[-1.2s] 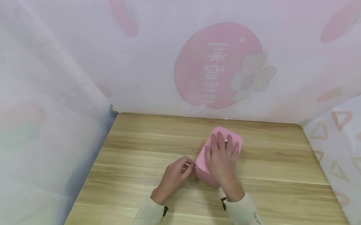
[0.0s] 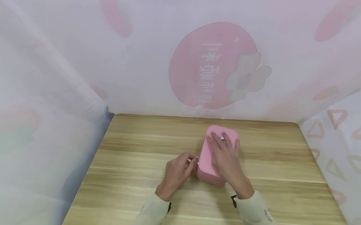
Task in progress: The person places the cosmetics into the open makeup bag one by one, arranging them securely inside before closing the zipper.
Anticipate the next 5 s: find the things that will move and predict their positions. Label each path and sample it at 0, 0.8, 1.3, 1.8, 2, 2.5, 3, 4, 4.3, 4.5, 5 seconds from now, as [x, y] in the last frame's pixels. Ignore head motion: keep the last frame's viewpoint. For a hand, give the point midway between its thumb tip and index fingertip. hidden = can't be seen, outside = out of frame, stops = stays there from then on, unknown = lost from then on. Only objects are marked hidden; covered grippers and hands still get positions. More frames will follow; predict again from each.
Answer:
left hand: [189, 159] [190, 156] [189, 154] [188, 152] [188, 151] [186, 149] [185, 144] [185, 140] [185, 140] [185, 142] [184, 144]
right hand: [204, 143] [202, 146] [201, 147] [201, 149] [201, 149] [202, 150] [201, 150] [201, 151] [201, 152] [201, 151] [202, 146]

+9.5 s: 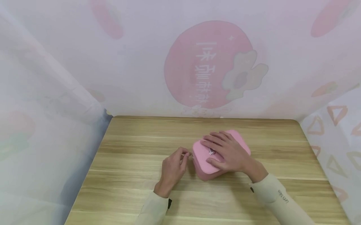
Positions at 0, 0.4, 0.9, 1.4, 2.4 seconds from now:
left hand: [183, 152] [184, 156] [186, 158] [188, 160] [192, 164]
right hand: [198, 150] [199, 150] [199, 145] [200, 146] [206, 129]

